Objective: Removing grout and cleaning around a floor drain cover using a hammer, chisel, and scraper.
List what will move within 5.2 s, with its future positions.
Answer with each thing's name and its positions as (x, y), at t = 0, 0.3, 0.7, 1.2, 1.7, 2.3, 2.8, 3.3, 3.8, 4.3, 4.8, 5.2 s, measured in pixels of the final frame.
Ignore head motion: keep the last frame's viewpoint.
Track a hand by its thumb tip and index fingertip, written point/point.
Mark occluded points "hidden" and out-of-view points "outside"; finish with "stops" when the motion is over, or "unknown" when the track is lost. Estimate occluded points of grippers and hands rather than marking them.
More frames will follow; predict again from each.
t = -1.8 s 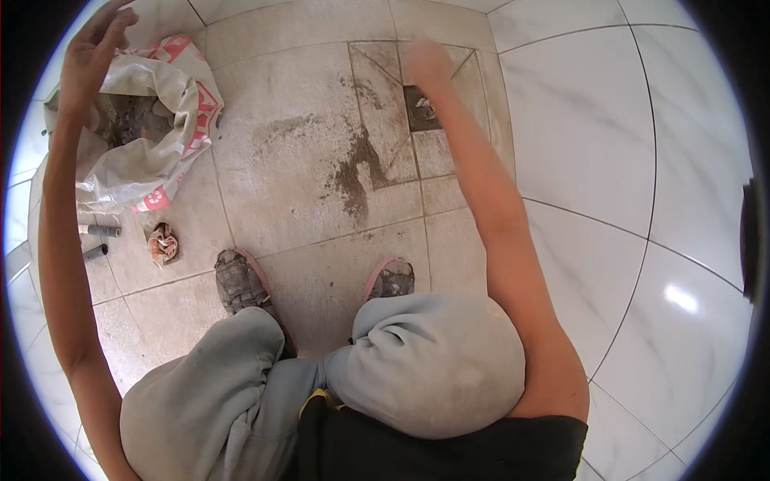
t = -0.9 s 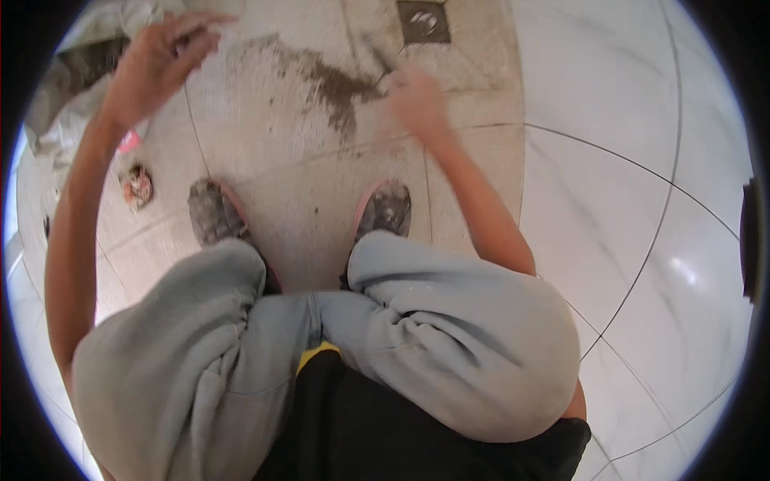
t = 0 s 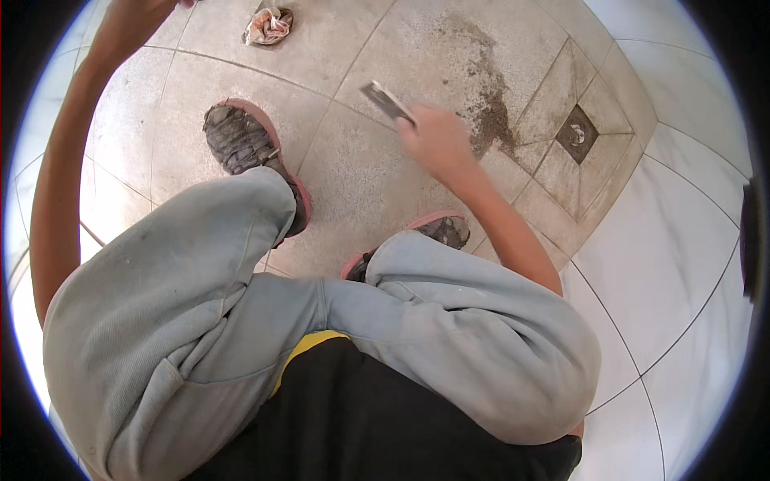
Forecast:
flat metal scraper with pale handle: (390, 105) (350, 45) (527, 227) (459, 156) (449, 142) (543, 176) (524, 154) (529, 166) (484, 132) (502, 182) (542, 163) (522, 152)
left hand: outside outside outside (452, 13)/(462, 11) (416, 15)/(428, 18) (360, 76)/(355, 73) (322, 130)/(336, 126) (328, 129)/(343, 127) (319, 130)/(334, 127) stops
right hand: (402, 123)/(406, 120) (351, 68)/(360, 70) (534, 238)/(538, 232) (483, 159)/(476, 146) (464, 163)/(463, 155) (536, 172)/(529, 179) (525, 160)/(519, 167) (526, 166)/(521, 167) (488, 144)/(487, 152) (510, 193)/(505, 197) (553, 171)/(554, 161) (538, 160)/(537, 148)

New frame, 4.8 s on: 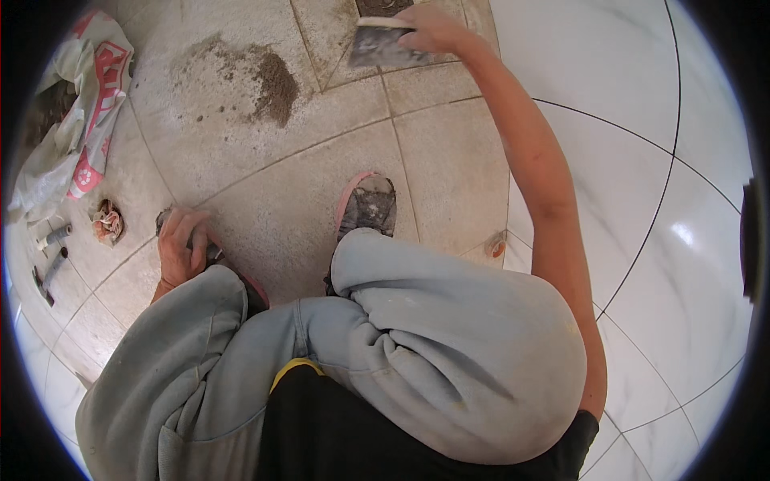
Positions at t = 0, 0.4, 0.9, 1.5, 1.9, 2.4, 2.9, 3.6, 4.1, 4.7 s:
flat metal scraper with pale handle: (390, 43) (360, 55) (441, 53) (373, 98) (430, 95) (416, 97) (442, 97) (353, 101) (340, 46) (321, 9)
right hand: (405, 40)/(399, 30) (379, 47)/(371, 38) (446, 60)/(450, 57) (367, 105)/(373, 108) (434, 101)/(435, 104) (429, 105)/(433, 109) (436, 105)/(436, 110) (353, 111)/(362, 122) (353, 49)/(359, 57) (324, 12)/(330, 19)

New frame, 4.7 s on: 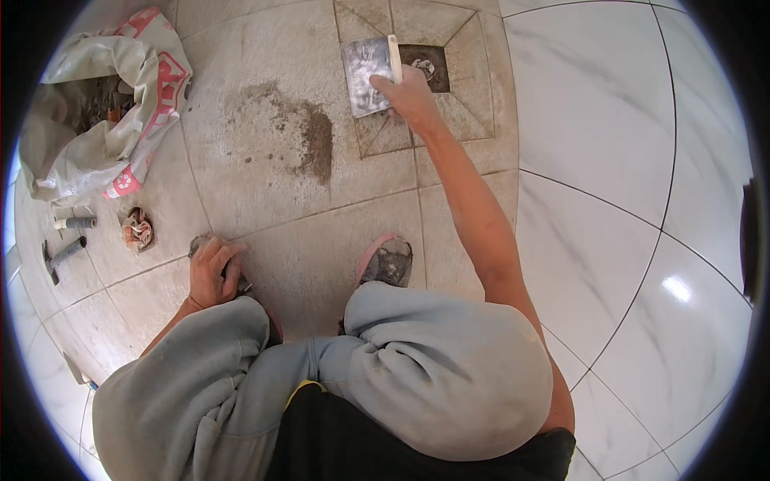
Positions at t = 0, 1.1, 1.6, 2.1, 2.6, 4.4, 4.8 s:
flat metal scraper with pale handle: (371, 75) (372, 13) (373, 15) (370, 9) (351, 16) (240, 45) (226, 55)
white rubble sack with red print: (106, 108) (106, 108) (106, 108) (106, 108) (106, 108) (97, 115) (92, 117)
left hand: (233, 262)/(239, 248) (235, 260)/(241, 248) (233, 258)/(239, 248) (230, 262)/(236, 249) (232, 259)/(239, 247) (144, 128)/(152, 121) (111, 118)/(128, 105)
right hand: (374, 79)/(377, 85) (368, 13)/(376, 25) (373, 19)/(382, 24) (369, 11)/(378, 14) (358, 10)/(363, 0) (262, 30)/(264, 19) (242, 38)/(235, 29)

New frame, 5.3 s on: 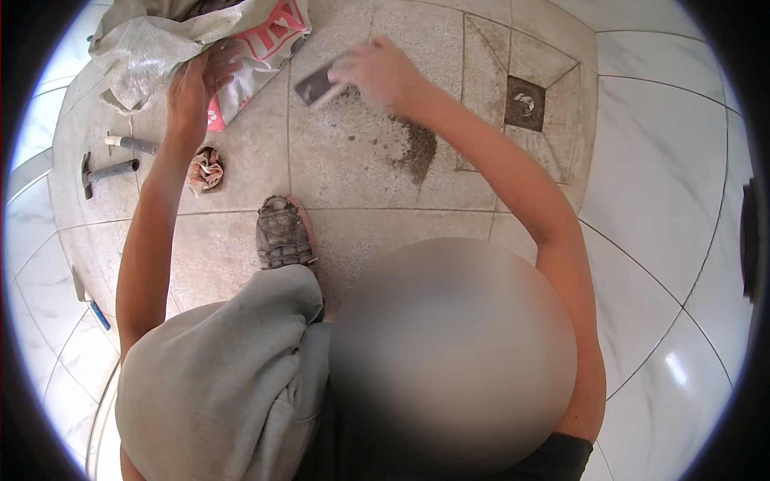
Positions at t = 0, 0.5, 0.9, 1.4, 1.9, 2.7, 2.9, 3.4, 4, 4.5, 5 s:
flat metal scraper with pale handle: (325, 82) (418, 13) (374, 118) (394, 120) (363, 108) (446, 106) (455, 127) (472, 173) (425, 138) (292, 17) (403, 66)
white rubble sack with red print: (199, 41) (220, 35) (209, 33) (208, 47) stops
left hand: (201, 48)/(228, 42) (250, 25)/(249, 0) (205, 58)/(203, 45) (249, 99)/(239, 103) (293, 94)/(307, 77) (327, 150)/(328, 138) (355, 135)/(355, 100) (396, 134)/(392, 95) (389, 115)/(390, 84) (356, 164)/(355, 134) (329, 136)/(319, 105)
right hand: (357, 81)/(339, 80) (436, 18)/(437, 14) (410, 114)/(388, 105) (426, 131)/(409, 115) (368, 134)/(372, 134) (455, 127)/(455, 125) (459, 140)/(461, 134) (476, 179)/(472, 179) (425, 148)/(419, 147) (328, 15)/(345, 27) (434, 83)/(425, 72)

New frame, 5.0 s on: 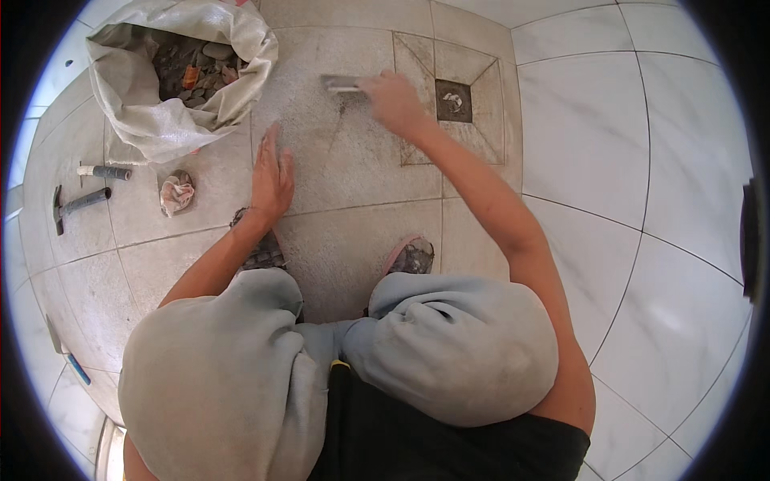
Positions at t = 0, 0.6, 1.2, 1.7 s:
flat metal scraper with pale handle: (345, 85) (297, 200) (277, 144) (401, 170)
left hand: (288, 153)/(276, 127) (266, 115)/(260, 92) (248, 106)/(265, 97) (309, 138)/(300, 111)
right hand: (372, 96)/(364, 88) (314, 204)/(320, 200) (284, 165)/(290, 168) (409, 176)/(408, 181)

